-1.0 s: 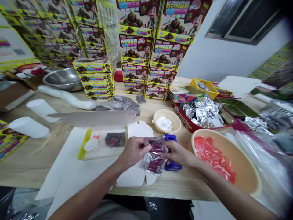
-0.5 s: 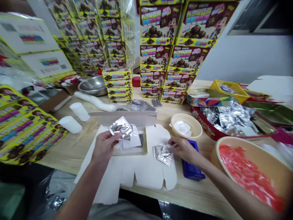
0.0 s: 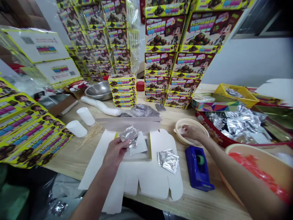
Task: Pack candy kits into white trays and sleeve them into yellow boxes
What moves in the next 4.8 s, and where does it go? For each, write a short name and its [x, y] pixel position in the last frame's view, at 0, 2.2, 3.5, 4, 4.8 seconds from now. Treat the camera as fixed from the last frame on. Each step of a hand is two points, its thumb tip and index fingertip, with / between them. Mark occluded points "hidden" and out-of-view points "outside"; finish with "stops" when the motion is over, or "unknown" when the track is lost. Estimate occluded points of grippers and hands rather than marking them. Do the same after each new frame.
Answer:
yellow candy kit box: [134, 144] [127, 147] [121, 142] [120, 142] [116, 145]

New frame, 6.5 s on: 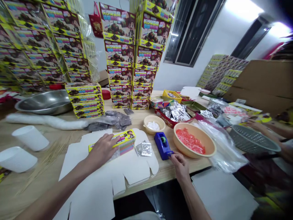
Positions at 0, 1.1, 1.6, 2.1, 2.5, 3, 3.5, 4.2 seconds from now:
yellow candy kit box: [115, 144] [116, 143] [116, 145] [116, 146] [116, 146] [115, 147] [117, 149] [77, 74]
strip of clear tape: [170, 155] [125, 144] hidden hidden hidden hidden hidden hidden
strip of clear tape: hidden hidden hidden hidden [141, 164] [105, 160] hidden hidden
left hand: [118, 145]/[121, 138] [127, 140]/[121, 136] [124, 143]/[130, 135] [104, 144]/[105, 139] [102, 153]/[106, 146] [104, 151]/[104, 152] [104, 163]/[105, 154] [70, 79]/[60, 67]
right hand: [172, 155]/[172, 157] [126, 146]/[126, 147] [170, 150]/[171, 150] unknown

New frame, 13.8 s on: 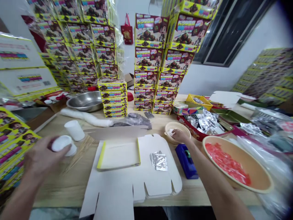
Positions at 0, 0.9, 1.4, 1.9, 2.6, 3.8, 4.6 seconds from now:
small white plastic cup: [62, 144] [160, 151] [117, 151] [109, 155] hidden [110, 150] [117, 155]
small white sachet: [172, 132] [161, 144] [117, 152] [109, 155] hidden hidden hidden
small red sachet: hidden hidden hidden hidden [117, 155] [110, 150] [118, 155]
left hand: [72, 146]/[64, 141] [163, 160]/[159, 138] [121, 154]/[118, 144] [111, 158]/[108, 148] unknown
right hand: [173, 135]/[171, 134] [163, 146]/[161, 143] unknown

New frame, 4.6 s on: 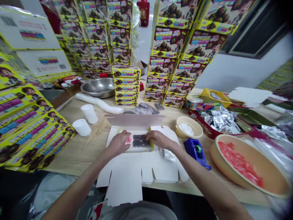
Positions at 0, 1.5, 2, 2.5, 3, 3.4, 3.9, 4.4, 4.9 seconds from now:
yellow candy kit box: [135, 138] [135, 138] [135, 138] [135, 138] [135, 138] [137, 138] [139, 143] [139, 146] [137, 149]
white packet with green print: hidden hidden hidden [231, 118] [145, 137] [132, 140] [132, 140] hidden hidden

